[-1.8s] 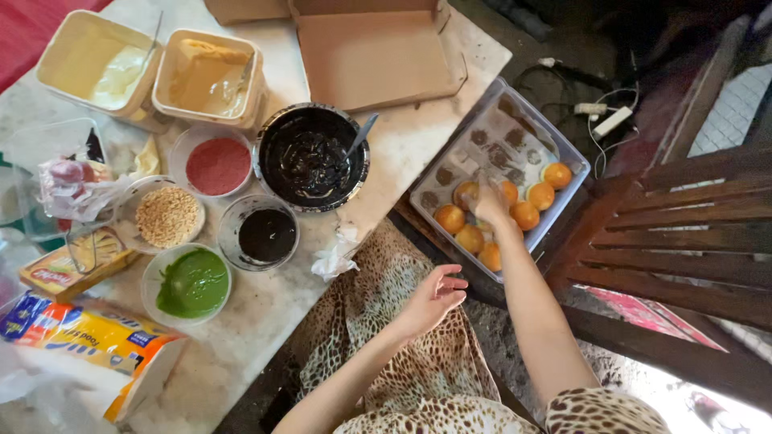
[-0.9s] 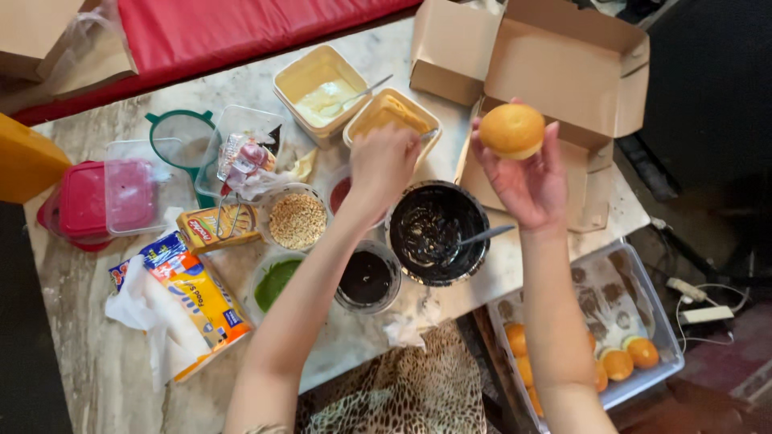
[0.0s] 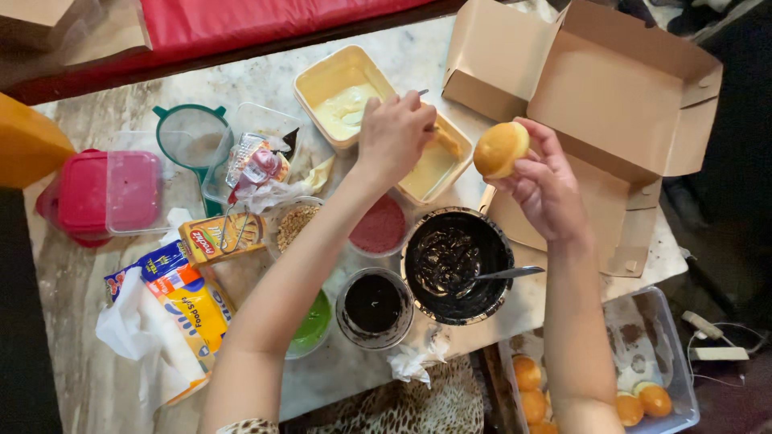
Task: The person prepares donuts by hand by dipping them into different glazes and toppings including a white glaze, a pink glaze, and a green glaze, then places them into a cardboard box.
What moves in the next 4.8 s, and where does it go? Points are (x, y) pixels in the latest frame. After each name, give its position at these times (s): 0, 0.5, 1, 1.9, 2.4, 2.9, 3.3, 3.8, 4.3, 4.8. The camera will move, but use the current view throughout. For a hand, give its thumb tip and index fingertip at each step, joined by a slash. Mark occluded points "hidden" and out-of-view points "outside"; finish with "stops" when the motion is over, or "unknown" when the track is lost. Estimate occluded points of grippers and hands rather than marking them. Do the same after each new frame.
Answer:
round golden donut: (501, 149) (420, 161) (414, 169) (412, 160) (417, 139) (422, 130) (413, 156) (448, 124) (527, 147) (588, 159)
metal spoon with tan glaze: (432, 128) (411, 127) (388, 127) stops
left hand: (432, 142)/(425, 133) (389, 121)/(386, 109) (365, 185)/(363, 168) (362, 275)/(362, 257) (367, 274)/(367, 258) (364, 275)/(364, 257) (371, 277)/(371, 259) (379, 278)/(381, 260) (390, 281)/(395, 263) (439, 275)/(448, 259)
right hand: (524, 160)/(523, 116) (427, 176)/(412, 151) (424, 177)/(406, 164) (427, 179)/(413, 169) (434, 157)/(421, 142) (435, 151)/(424, 132) (417, 168)/(412, 148) (484, 128)/(472, 115) (513, 172)/(538, 122) (561, 175)/(591, 150)

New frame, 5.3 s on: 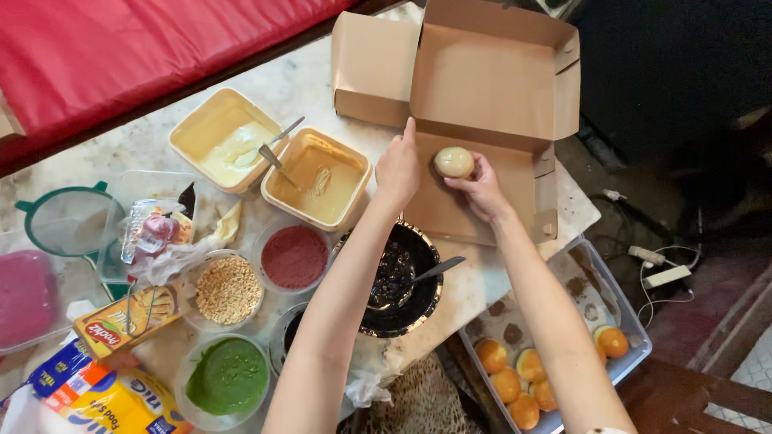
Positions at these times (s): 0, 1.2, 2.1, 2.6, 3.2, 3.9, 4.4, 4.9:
round golden donut: (454, 163) (432, 160) (427, 152) (440, 159) stops
round golden donut: hidden hidden hidden (561, 341) (560, 334) (356, 196) (338, 187) (339, 189)
left hand: (418, 150)/(409, 121) (410, 133)/(406, 125) (401, 140)/(404, 137) (483, 199)/(477, 172) (509, 419)/(513, 406) (410, 428)/(420, 402) (386, 419)/(397, 392) (383, 418)/(395, 392)
right hand: (445, 181)/(463, 153) (426, 179)/(442, 153) (419, 175)/(441, 152) (575, 320)/(583, 304) (547, 337)/(567, 334) (364, 203)/(359, 155) (348, 195)/(329, 177) (351, 196)/(328, 183)

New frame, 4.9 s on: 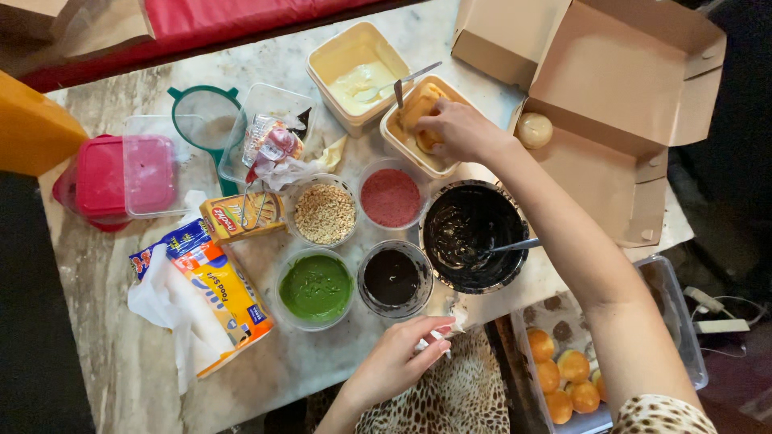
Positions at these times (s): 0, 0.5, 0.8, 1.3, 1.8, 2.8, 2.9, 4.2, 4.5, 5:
round golden donut: (428, 137) (423, 134) (440, 102) (425, 131) (452, 97) (604, 147) (588, 152) (568, 144) stops
left hand: (441, 349)/(455, 331) (439, 348)/(451, 329) (442, 347)/(454, 326) (443, 347)/(455, 328) (448, 349)/(460, 330) (487, 354)/(501, 336) (486, 353)/(499, 336) (502, 354)/(512, 339) (542, 368)/(545, 353) (543, 407)/(552, 395)
right hand: (437, 147)/(418, 129) (430, 151)/(417, 139) (453, 119)/(438, 99) (433, 147)/(415, 131) (474, 95)/(470, 78) (589, 165)/(607, 135) (583, 164)/(599, 143) (549, 163)/(606, 133) (571, 175)/(631, 153) (654, 357)/(677, 359)

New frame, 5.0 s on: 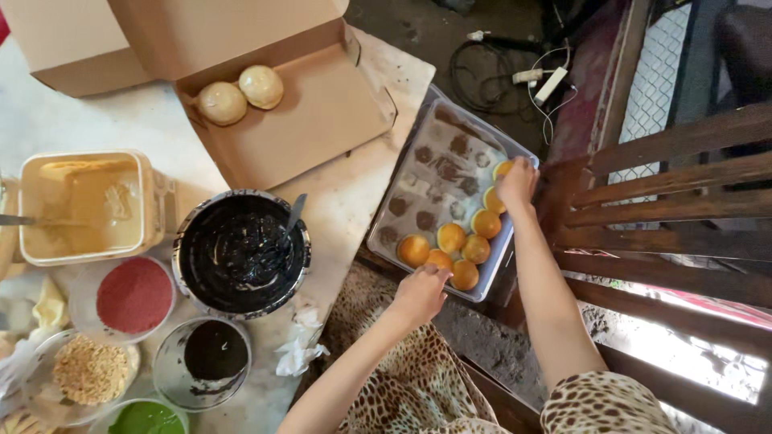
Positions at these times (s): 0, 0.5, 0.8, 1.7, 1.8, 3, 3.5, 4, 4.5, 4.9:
round golden donut: (496, 200) (496, 200) (496, 200) (416, 112) (285, 127) (84, 220) (115, 220) (84, 231) (49, 220) (13, 220)
round golden donut: (504, 172) (491, 163) (403, 226) (235, 285) (214, 274) (250, 168) stops
left hand: (444, 299)/(446, 282) (435, 239)/(433, 220) (380, 218)/(388, 202) (175, 322)/(178, 276) (144, 319)/(148, 273) (226, 317)/(210, 289) (220, 353)/(208, 324) (213, 362)/(198, 332) (213, 365)/(200, 336) (212, 370)/(198, 342)
right hand: (499, 176)/(512, 163) (485, 173)/(506, 160) (414, 246)/(412, 210) (411, 138)/(418, 101) (299, 149)/(278, 97) (127, 215)/(79, 203) (154, 210)/(121, 213) (129, 211)/(97, 226) (115, 206)/(75, 223) (83, 221)/(68, 235)

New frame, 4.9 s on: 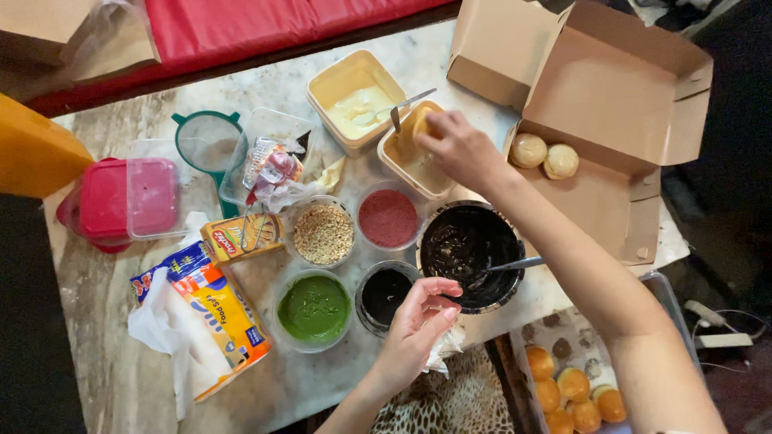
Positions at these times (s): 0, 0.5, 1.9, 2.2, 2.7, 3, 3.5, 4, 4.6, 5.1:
round golden donut: (425, 125) (434, 133) (596, 176) (594, 174) (589, 177) stops
round golden donut: (521, 201) (521, 201) (521, 201) (521, 201) (521, 201) (522, 199) (489, 267) (319, 207) (268, 118) (287, 99)
metal spoon with white glaze: (401, 104) (401, 104) (401, 104) (401, 104) (401, 104) (401, 104) (401, 104) (397, 105) (375, 78) (382, 81)
left hand: (456, 313)/(457, 286) (455, 315)/(455, 288) (483, 324)/(484, 299) (486, 321)/(487, 296) (487, 323)/(487, 297) (494, 330)/(495, 306) (442, 284)/(454, 248) (301, 212)/(298, 171) (251, 115)/(248, 98) (278, 101)/(266, 82)
right hand: (427, 150)/(413, 150) (445, 133)/(451, 117) (580, 189)/(608, 171) (576, 189)/(604, 175) (583, 201)/(624, 179) (524, 224)/(529, 182) (484, 283)/(482, 238) (415, 86)/(410, 75) (404, 79)/(408, 77) (410, 77)/(419, 80)

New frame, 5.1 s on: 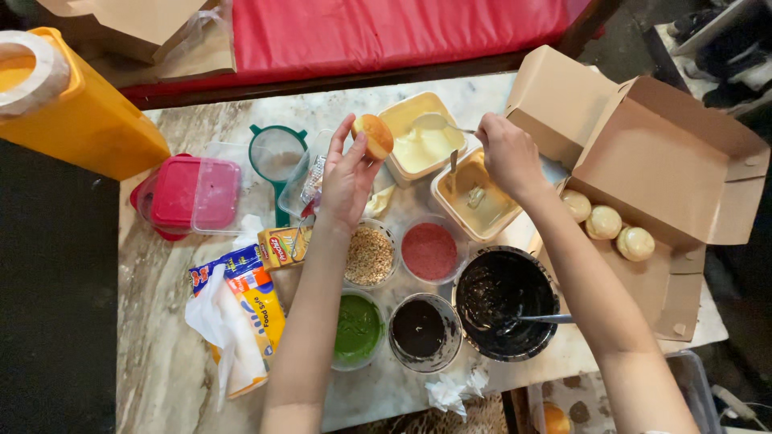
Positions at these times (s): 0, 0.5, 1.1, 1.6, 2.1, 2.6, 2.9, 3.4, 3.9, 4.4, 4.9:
round golden donut: (373, 136) (381, 128) (397, 127) (398, 125) (398, 127) (397, 123) (400, 126) (402, 129) (397, 124) (400, 131) (432, 165)
metal spoon with white glaze: (451, 127) (449, 131) (443, 125) (433, 132) (442, 130) (451, 124) (453, 124) (457, 132) (459, 135) (461, 123) (485, 138)
left hand: (361, 135)/(351, 116) (365, 127)/(362, 115) (378, 129)/(381, 120) (376, 127)/(384, 125) (376, 129)/(384, 126) (375, 122)/(384, 123) (380, 126)/(387, 126) (378, 132)/(388, 120) (376, 129)/(384, 122) (373, 136)/(389, 128) (404, 177)/(403, 164)
right hand: (479, 128)/(487, 131) (478, 137)/(482, 143) (476, 135)/(480, 135) (461, 138)/(469, 137) (473, 139)/(477, 141) (478, 134)/(486, 133) (479, 138)/(487, 137) (487, 141)/(493, 142) (486, 147)/(496, 148) (483, 129)/(489, 128) (437, 215)/(461, 138)

